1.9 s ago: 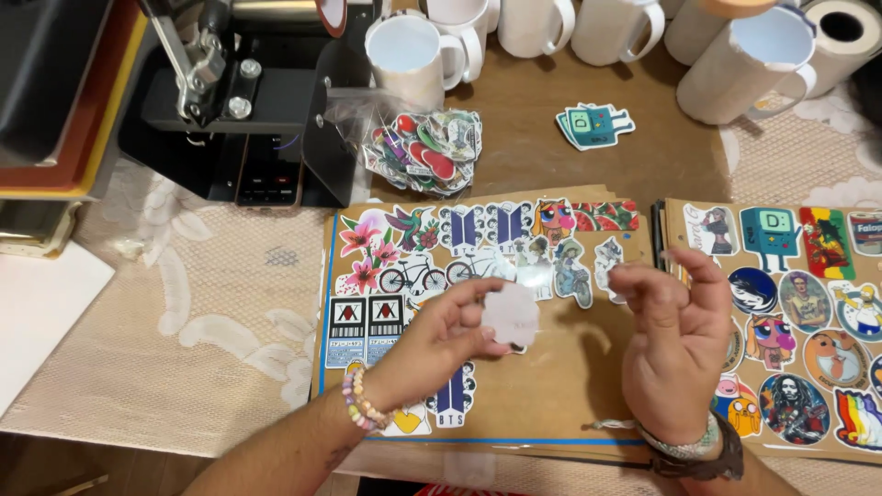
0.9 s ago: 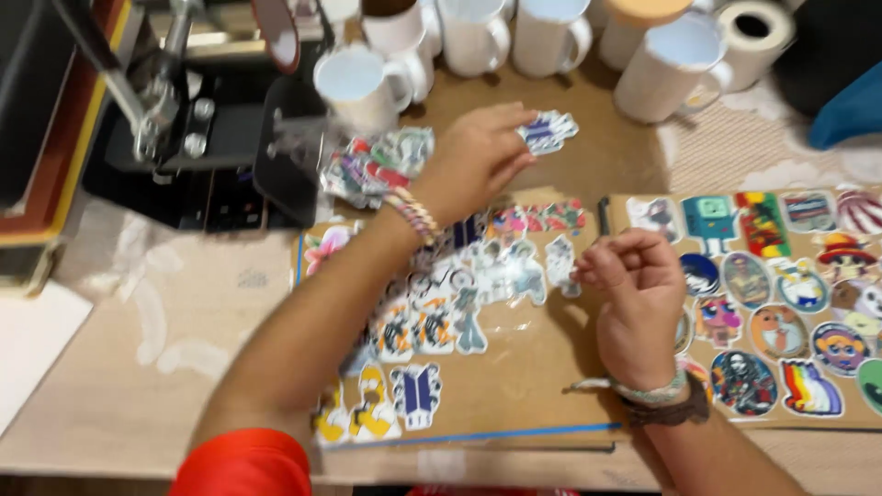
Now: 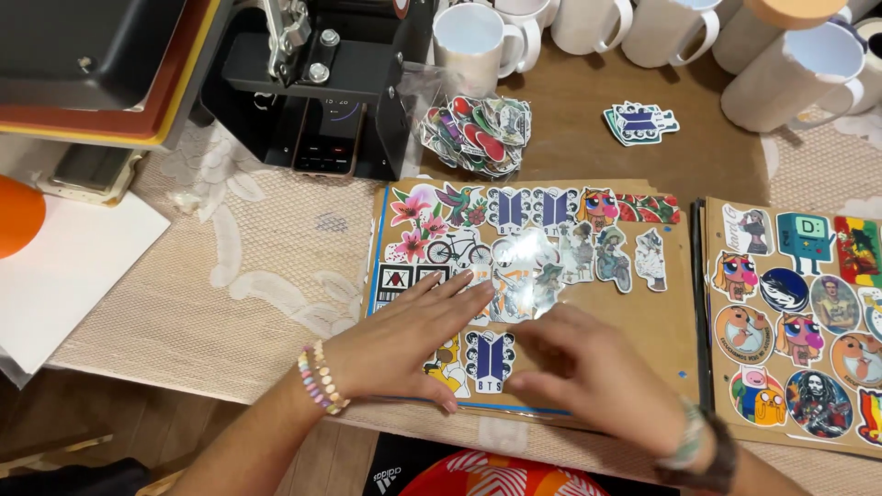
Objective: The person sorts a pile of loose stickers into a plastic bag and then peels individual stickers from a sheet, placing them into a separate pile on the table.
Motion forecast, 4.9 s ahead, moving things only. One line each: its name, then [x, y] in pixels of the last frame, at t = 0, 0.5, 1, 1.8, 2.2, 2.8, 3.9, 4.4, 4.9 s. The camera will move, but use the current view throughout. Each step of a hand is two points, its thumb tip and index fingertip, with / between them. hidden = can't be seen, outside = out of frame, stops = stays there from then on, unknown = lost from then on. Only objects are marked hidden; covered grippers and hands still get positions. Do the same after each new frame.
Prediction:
purple BTS logo sticker: [489, 361] [484, 360] [504, 382] [558, 289] [557, 295] [556, 243] [658, 109] stops
left hand: [457, 418]/[491, 295] [455, 411]/[488, 295] [459, 390]/[495, 294] [538, 305]/[563, 274] [536, 308]/[546, 280] [549, 248]/[553, 236] [678, 247]/[688, 233] [674, 231]/[690, 209] [658, 229]/[669, 215]
right hand: [516, 370]/[512, 334] [495, 356]/[508, 345] [546, 415]/[526, 384] [574, 316]/[560, 306] [570, 303]/[566, 307] [667, 239]/[667, 244] [665, 240]/[653, 228] [702, 233]/[647, 210] [759, 216]/[657, 194]

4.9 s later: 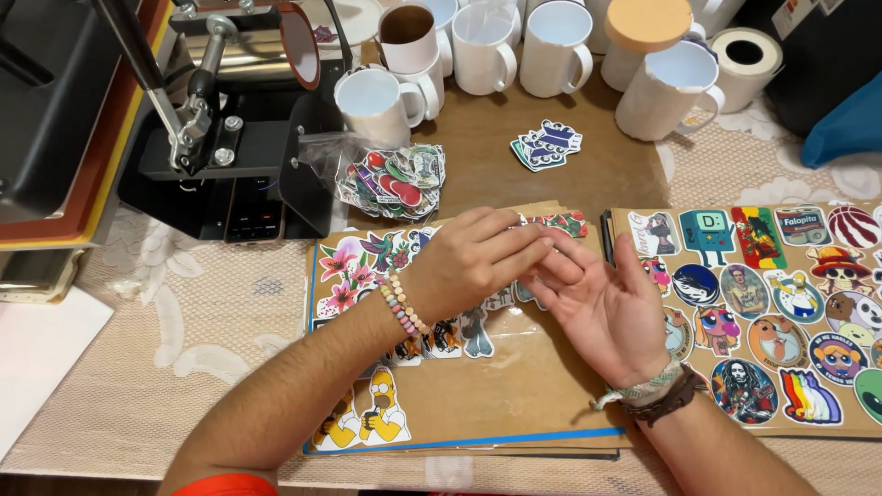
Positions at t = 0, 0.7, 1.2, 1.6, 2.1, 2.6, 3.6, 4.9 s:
Homer Simpson sticker: [383, 411] [383, 411] [383, 411] [379, 421] [347, 477] [452, 379] [472, 332] [453, 294]
left hand: [540, 259]/[548, 244] [383, 243]/[407, 225] [343, 442]/[383, 334] [352, 439]/[389, 334] [347, 439]/[387, 335] [445, 368]/[407, 393] [464, 352]/[435, 382] [436, 307]/[459, 332]
right hand: [631, 232]/[542, 225] [561, 258]/[553, 244] [394, 413]/[397, 367] [390, 423]/[417, 418] [353, 472]/[366, 460] [479, 401]/[465, 395] [495, 331]/[496, 328] [459, 368]/[461, 339]

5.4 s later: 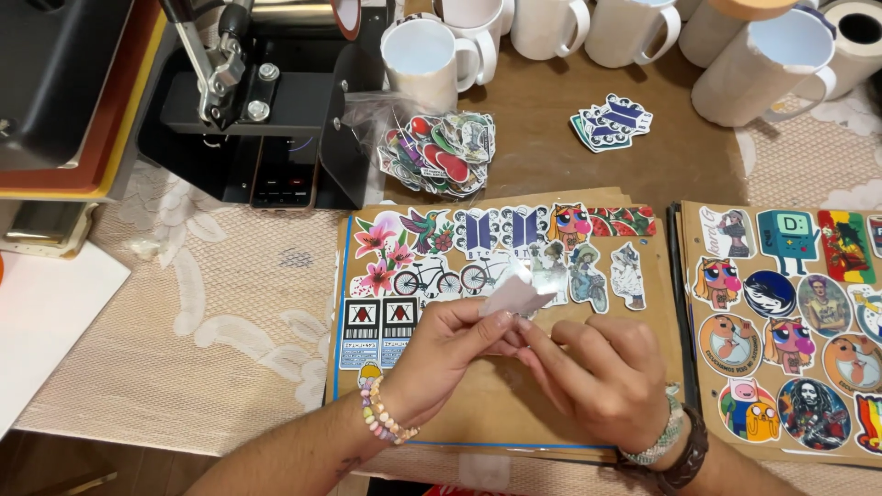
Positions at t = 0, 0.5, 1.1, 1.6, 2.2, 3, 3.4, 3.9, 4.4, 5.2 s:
Homer Simpson sticker: [521, 293] [534, 308] [559, 353] [611, 260] [627, 159] stops
Homer Simpson sticker: [369, 379] [369, 379] [369, 379] [369, 379] [377, 418] [371, 456] [529, 369] [532, 295] [546, 306] [579, 225]
left hand: [510, 318]/[527, 334] [522, 341]/[536, 317] [452, 268]/[475, 258] [402, 330]/[415, 313] [380, 418]/[354, 404] [369, 447]/[357, 448] [517, 405]/[525, 389] [528, 308]/[494, 339] [533, 325]/[492, 351] [566, 233]/[556, 231]
right hand: [523, 352]/[525, 327] [552, 341]/[567, 296] [588, 392]/[570, 340] [649, 316]/[632, 296] [449, 384]/[424, 353] [419, 411]/[397, 357] [552, 312]/[522, 292] [553, 320]/[565, 296] [562, 332]/[547, 320] [685, 308]/[676, 279]

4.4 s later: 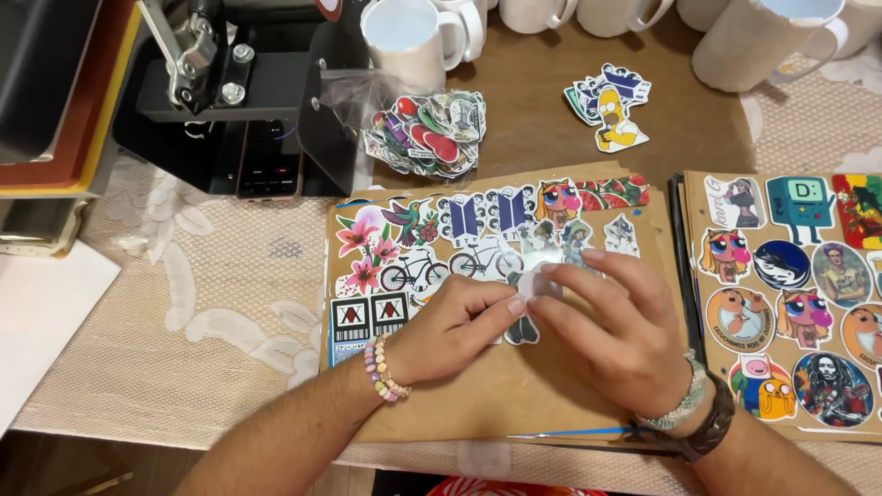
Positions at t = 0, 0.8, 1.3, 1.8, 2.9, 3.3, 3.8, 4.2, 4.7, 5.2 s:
Homer Simpson sticker: [537, 282] [573, 196] [612, 116] stops
white figure sticker: [620, 237] [620, 237] [620, 237] [620, 237] [623, 241] [679, 194] [595, 240] [592, 242] [595, 225] [591, 241]
left hand: [524, 303]/[483, 332] [558, 206]/[548, 205] [625, 109]/[626, 87] [582, 237]/[595, 198] [593, 327]/[588, 235] [597, 316]/[592, 240] [582, 245]/[586, 234] [583, 244]/[568, 247] [555, 204]/[567, 197] [583, 240]/[579, 232]
right hand: [554, 308]/[539, 297] [684, 275]/[675, 246] [638, 252]/[656, 211] [627, 270]/[592, 229] [626, 262]/[641, 261] [702, 198]/[697, 214] [609, 251]/[591, 271] [601, 250]/[592, 281] [631, 238]/[612, 266] [602, 252]/[593, 274]

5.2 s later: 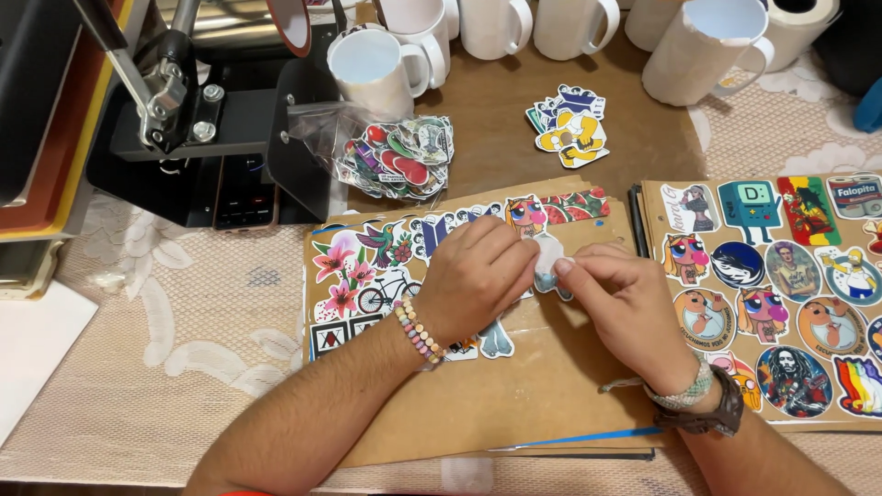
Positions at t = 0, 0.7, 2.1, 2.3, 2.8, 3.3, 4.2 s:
white figure sticker: [547, 255] [572, 211] [555, 132] [555, 132] [555, 132] [555, 132] hidden
teal figure sticker: [549, 281] [549, 281] [538, 243] [583, 223] [551, 262] [565, 244] [544, 146]
gray-green witch sticker: [495, 339] [495, 339] [495, 339] [495, 339] [495, 339] [495, 339] [472, 321]
left hand: [539, 254]/[536, 247] [478, 195]/[480, 199] [501, 231]/[517, 228] [513, 231]/[520, 224] [544, 266]/[548, 258] [467, 195]/[487, 196] [469, 195]/[483, 213]
right hand: [560, 264]/[553, 286] [592, 229]/[588, 228] [560, 257]/[568, 254] [609, 227]/[611, 231] [572, 265]/[563, 264] [597, 245]/[587, 243] [490, 360]/[491, 330]

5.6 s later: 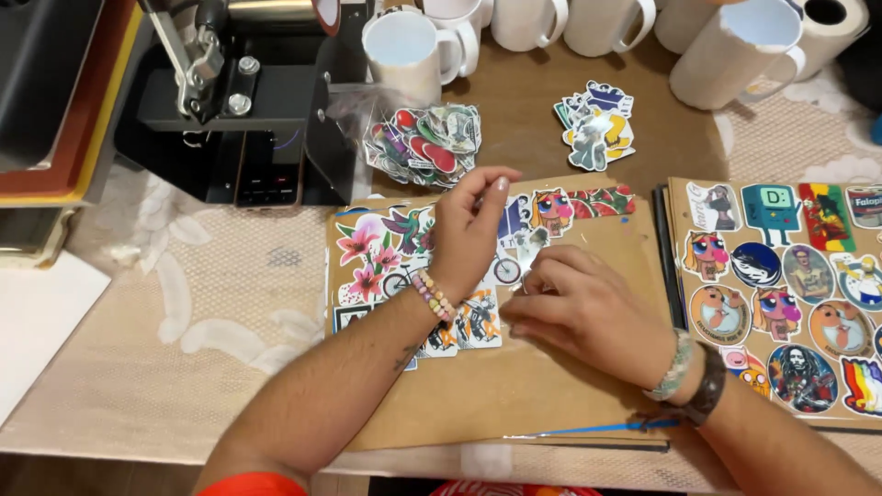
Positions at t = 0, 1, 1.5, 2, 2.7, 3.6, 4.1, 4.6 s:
pale green and white figure sticker: [531, 248] [531, 248] [531, 248] [539, 263] [598, 214] [588, 233] [573, 134] [573, 134]
left hand: [500, 184]/[519, 178] [560, 234]/[566, 217] [560, 229]/[566, 218] [495, 204]/[519, 204] [526, 199]/[535, 195] [511, 198]/[522, 198] [502, 190]/[511, 187] [489, 210]/[509, 208]
right hand: [514, 316]/[509, 303] [576, 252]/[556, 227] [575, 257]/[561, 225] [534, 292]/[536, 258] [622, 217]/[612, 231] [617, 234]/[602, 240] [603, 202]/[606, 179] [476, 376]/[475, 303]

